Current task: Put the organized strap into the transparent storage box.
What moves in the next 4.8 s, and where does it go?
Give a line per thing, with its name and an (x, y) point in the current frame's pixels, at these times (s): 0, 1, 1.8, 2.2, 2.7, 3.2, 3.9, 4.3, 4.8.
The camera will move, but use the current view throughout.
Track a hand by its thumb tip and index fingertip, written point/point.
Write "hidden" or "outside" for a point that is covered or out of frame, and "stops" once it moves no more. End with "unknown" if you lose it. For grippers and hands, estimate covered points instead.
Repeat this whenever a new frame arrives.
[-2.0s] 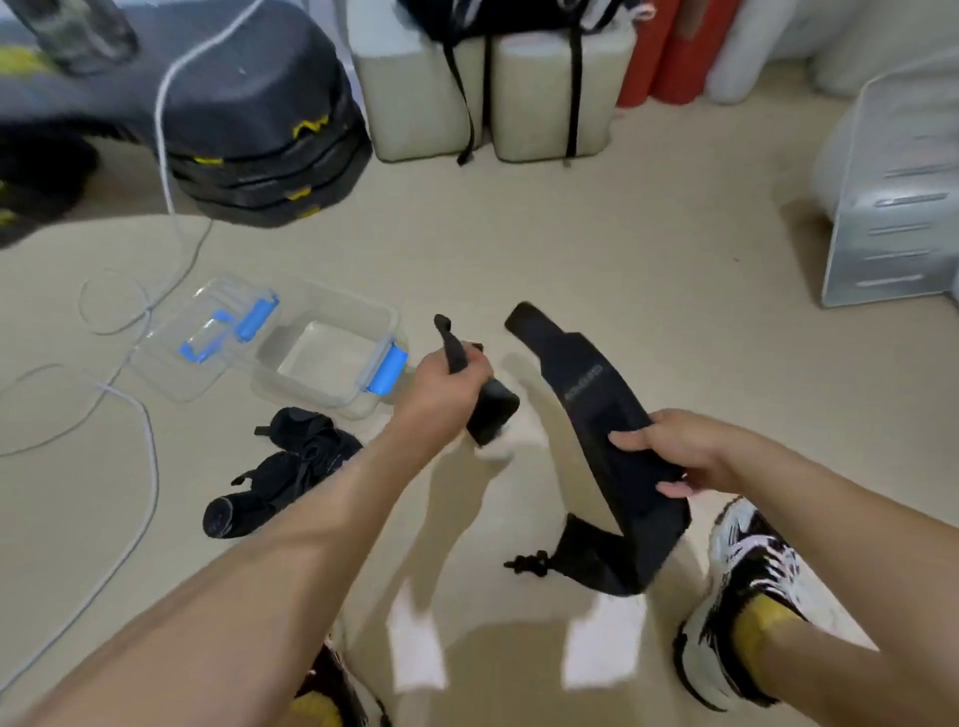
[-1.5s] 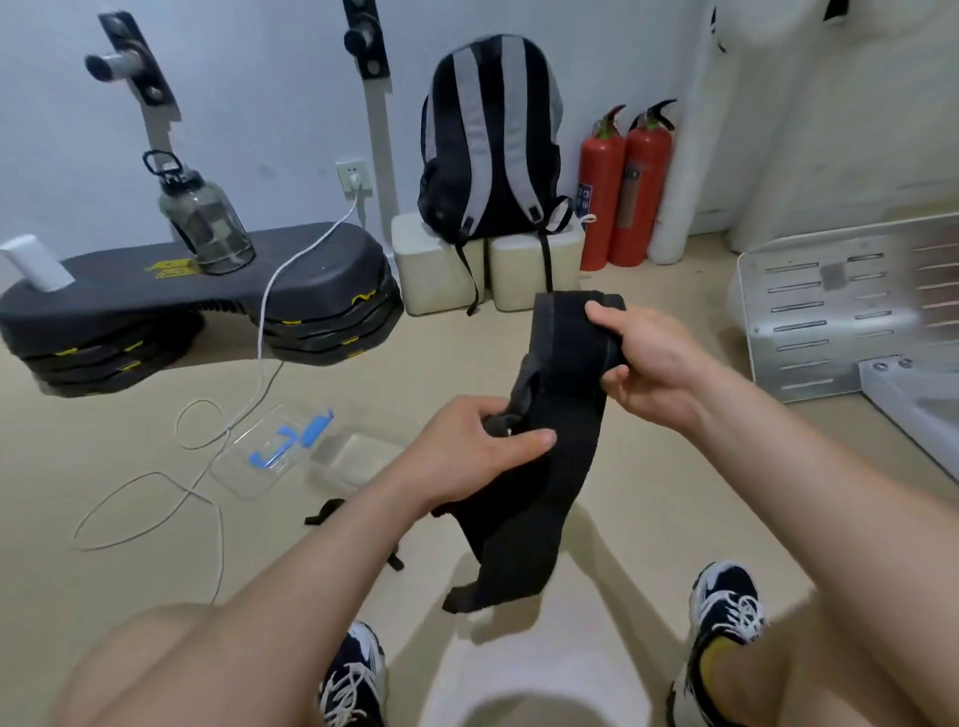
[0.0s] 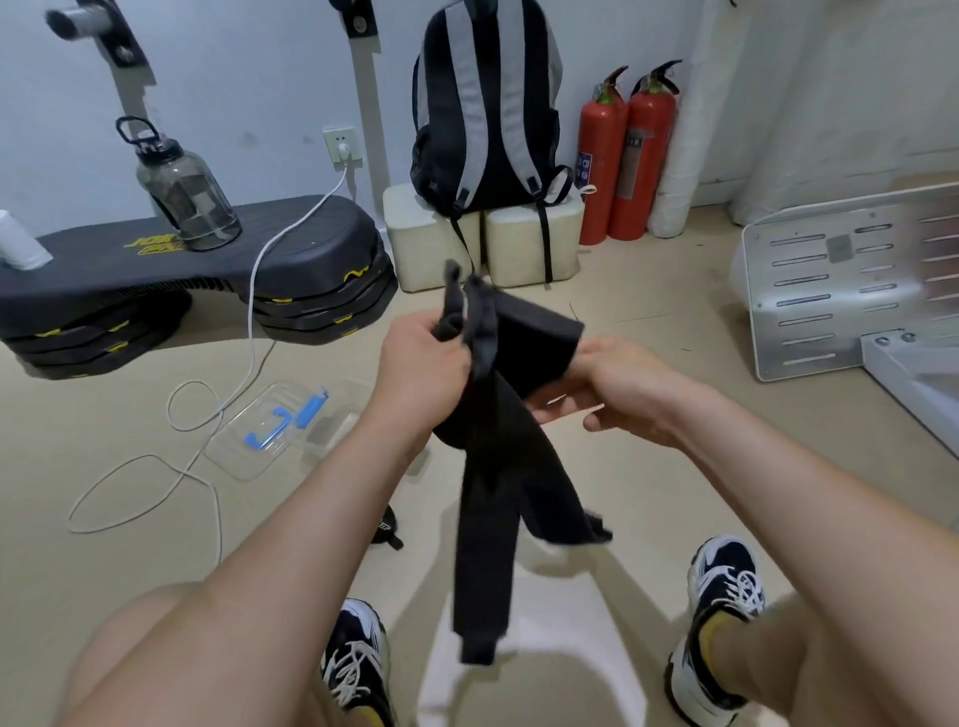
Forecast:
black wrist strap with grey lettering: (532, 405) (544, 406) (618, 464) (488, 535) (480, 502) (503, 429) (458, 453) (461, 362) (468, 337)
black wrist strap with yellow logo patch: (482, 450) (489, 462) (525, 490) (552, 453) (435, 610) (588, 459) (580, 453) (557, 408) (539, 488)
left hand: (482, 331)/(480, 343) (503, 358)/(484, 333) (503, 385)/(488, 380) (535, 454)/(503, 496) (482, 394)/(503, 421) (498, 372)/(495, 384) (416, 339)/(423, 335) (430, 320)/(447, 308) (461, 320)/(479, 309)
right hand: (561, 376)/(530, 373) (534, 320)/(513, 343) (556, 340)/(546, 350) (584, 338)/(571, 350) (517, 453)/(469, 423) (516, 373)/(504, 390) (544, 339)/(542, 346) (527, 350)/(515, 364) (500, 349)/(490, 363)

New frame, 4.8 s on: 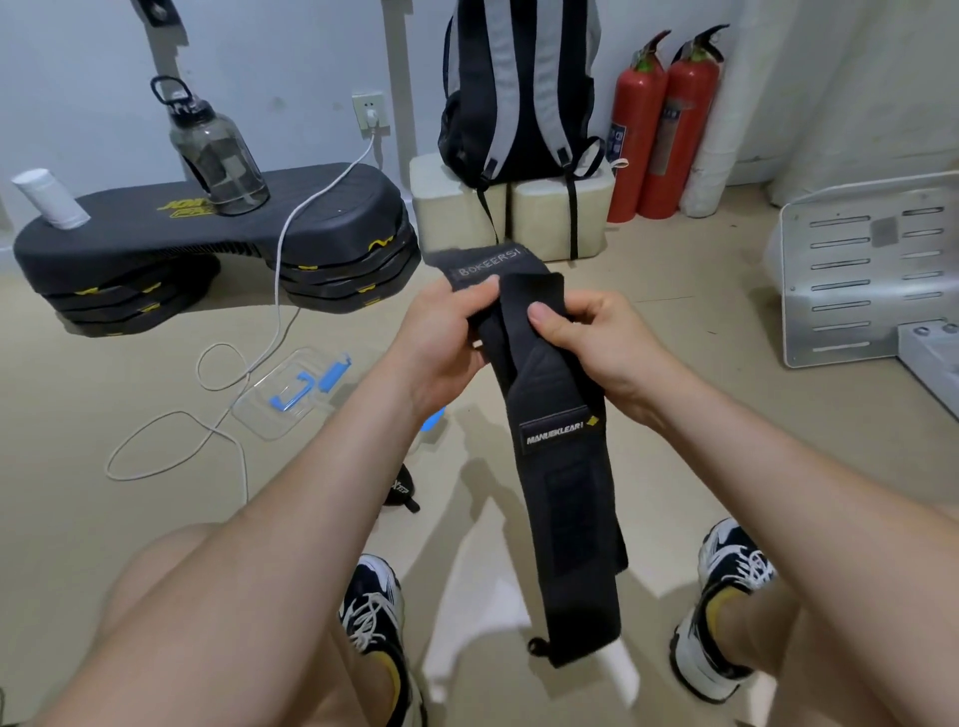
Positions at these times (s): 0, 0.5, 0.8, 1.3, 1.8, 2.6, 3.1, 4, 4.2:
black wrist strap with grey lettering: (498, 300) (504, 283) (499, 268) (484, 278) (504, 283) (499, 290) (505, 299) (486, 284) (472, 273)
black wrist strap with yellow logo patch: (562, 450) (539, 385) (529, 376) (533, 422) (525, 396) (545, 426) (525, 406) (505, 396) (498, 405)
left hand: (492, 281)/(509, 273) (497, 279)/(504, 264) (469, 264)/(487, 243) (446, 257)/(467, 238) (500, 269)/(510, 265) (471, 264)/(504, 269) (502, 280)/(513, 275) (468, 272)/(468, 254) (452, 260)/(450, 244)
right hand: (530, 311)/(519, 326) (526, 304)/(513, 325) (520, 306)/(516, 340) (505, 322)/(504, 350) (520, 299)/(511, 328) (519, 298)/(523, 333) (516, 296)/(520, 335) (495, 312)/(495, 339) (467, 357)/(477, 321)

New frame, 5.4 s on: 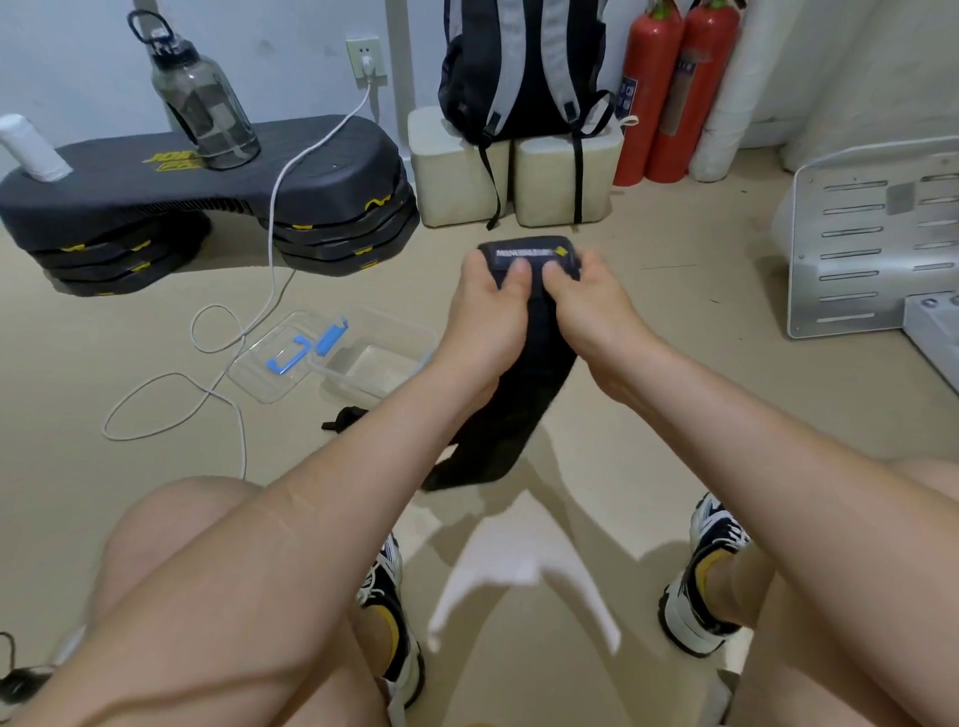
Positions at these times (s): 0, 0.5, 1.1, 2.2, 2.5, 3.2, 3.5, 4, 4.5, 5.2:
black wrist strap with grey lettering: (527, 352) (542, 335) (555, 353) (536, 327) (543, 315) (542, 294) (538, 286) (563, 294) (575, 319) (602, 290)
black wrist strap with yellow logo patch: (527, 330) (546, 350) (525, 353) (555, 417) (555, 413) (538, 376) (545, 375) (560, 376) (558, 385) (584, 328)
left hand: (521, 254)/(516, 263) (530, 280)/(513, 253) (494, 286)/(519, 274) (513, 283)/(524, 281) (549, 304)/(541, 296) (531, 271)/(528, 263) (523, 276)/(522, 267) (551, 323)/(557, 284) (546, 310)/(534, 252) (573, 371)/(584, 362)
right hand: (548, 259)/(545, 264) (536, 272)/(556, 237) (582, 376)/(539, 353) (532, 326)/(522, 312) (536, 314)/(538, 297) (612, 305)/(592, 327) (562, 273)/(577, 316) (574, 312)/(590, 308) (590, 320)/(564, 314) (626, 267)/(609, 260)

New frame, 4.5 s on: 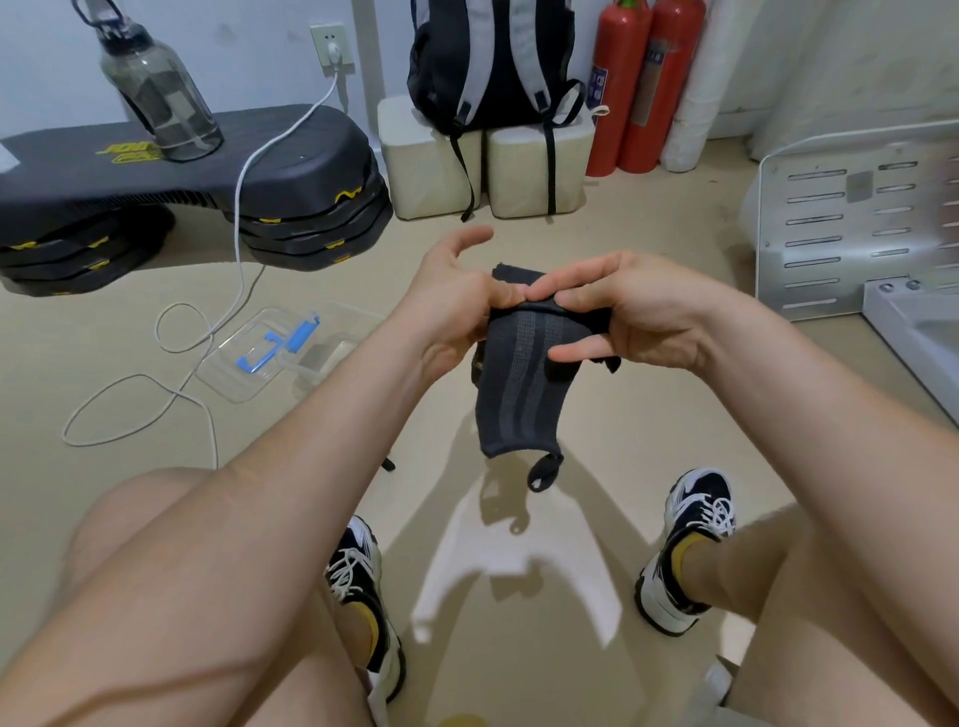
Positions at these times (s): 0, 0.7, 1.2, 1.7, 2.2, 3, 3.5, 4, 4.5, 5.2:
black wrist strap with grey lettering: (539, 307) (565, 278) (571, 259) (569, 272) (561, 242) (537, 242) (529, 250) (529, 263) (526, 273) (523, 285)
black wrist strap with yellow logo patch: (524, 375) (549, 316) (552, 305) (560, 310) (545, 288) (524, 273) (522, 276) (521, 286) stops
left hand: (511, 300)/(498, 241) (537, 359)/(549, 350) (523, 331)/(520, 310) (529, 348)/(547, 324) (533, 318)/(511, 317) (512, 273)/(481, 282) (513, 263)/(478, 271) (501, 284)/(494, 272) (506, 280)/(471, 278) (501, 277)/(500, 272)
right hand: (555, 308)/(528, 302) (590, 255)/(572, 248) (599, 233)/(574, 244) (586, 247)/(573, 251) (591, 217)/(568, 219) (504, 300)/(546, 214) (510, 295)/(525, 225) (521, 293)/(523, 236) (511, 298)/(527, 243) (526, 283)/(522, 251)

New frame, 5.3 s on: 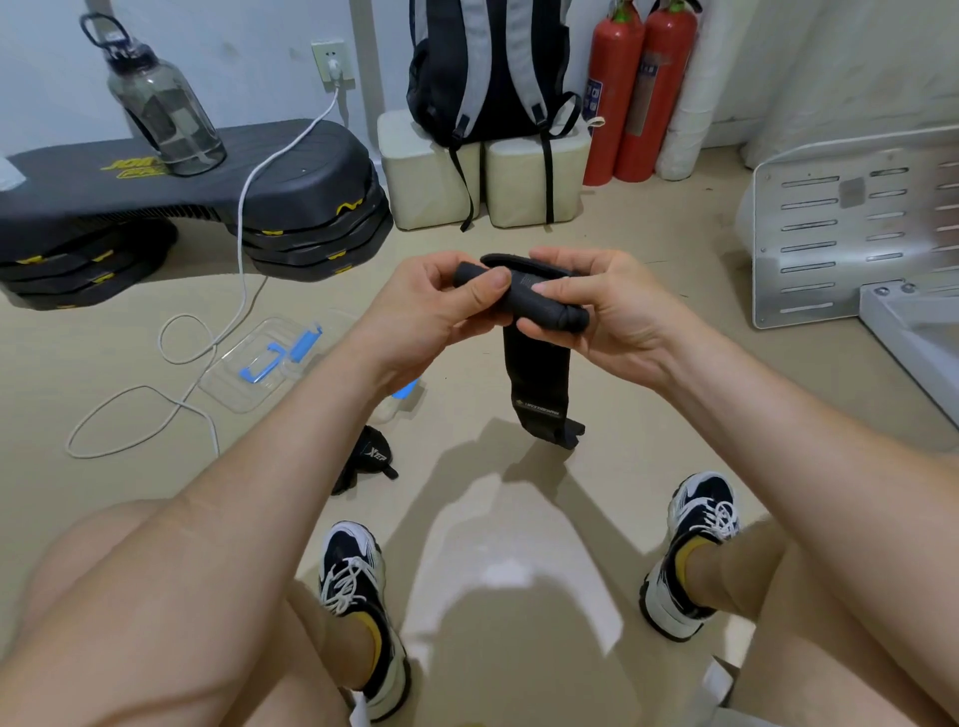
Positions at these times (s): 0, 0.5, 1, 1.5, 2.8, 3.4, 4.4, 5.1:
black wrist strap with grey lettering: (524, 292) (523, 298) (522, 311) (528, 310) (501, 304) (519, 291) (515, 299) (507, 276)
black wrist strap with yellow logo patch: (521, 297) (523, 304) (522, 318) (531, 314) (524, 338) (512, 303) (515, 314) (503, 290)
left hand: (503, 278)/(499, 287) (508, 278)/(485, 286) (505, 296)/(507, 287) (508, 273)/(512, 281) (487, 289)/(483, 298) (510, 274)/(502, 274) (492, 276)/(503, 277) (478, 261)/(470, 275)
right hand: (528, 295)/(521, 262) (534, 288)/(518, 264) (531, 305)/(514, 282) (526, 288)/(516, 269) (494, 305)/(493, 302) (531, 262)/(513, 279) (511, 259)/(511, 278) (497, 263)/(487, 279)

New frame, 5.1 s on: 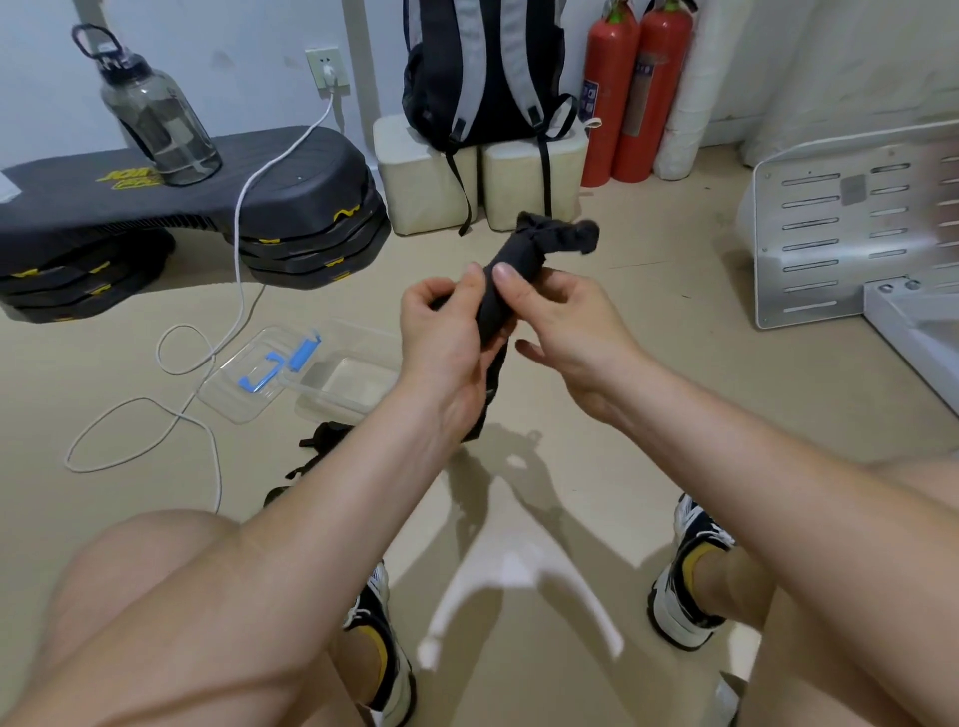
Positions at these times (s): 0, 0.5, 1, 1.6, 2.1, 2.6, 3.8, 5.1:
black wrist strap with grey lettering: (506, 285) (538, 310) (527, 308) (527, 302) (520, 306) (533, 306) (516, 291) (542, 296)
black wrist strap with yellow logo patch: (502, 300) (541, 339) (528, 338) (535, 333) (524, 336) (542, 329) (528, 329) (546, 326)
left hand: (476, 270)/(468, 285) (527, 270)/(523, 223) (501, 269)/(503, 238) (514, 259)/(515, 250) (523, 278)/(514, 249) (481, 307)/(442, 331) (497, 278)/(486, 203) (510, 253)/(524, 255)
right hand: (496, 273)/(486, 289) (508, 287)/(512, 280) (527, 282)/(521, 242) (526, 266)/(517, 242) (532, 268)/(509, 254) (547, 281)/(521, 244) (503, 269)/(517, 280) (523, 237)/(538, 221)

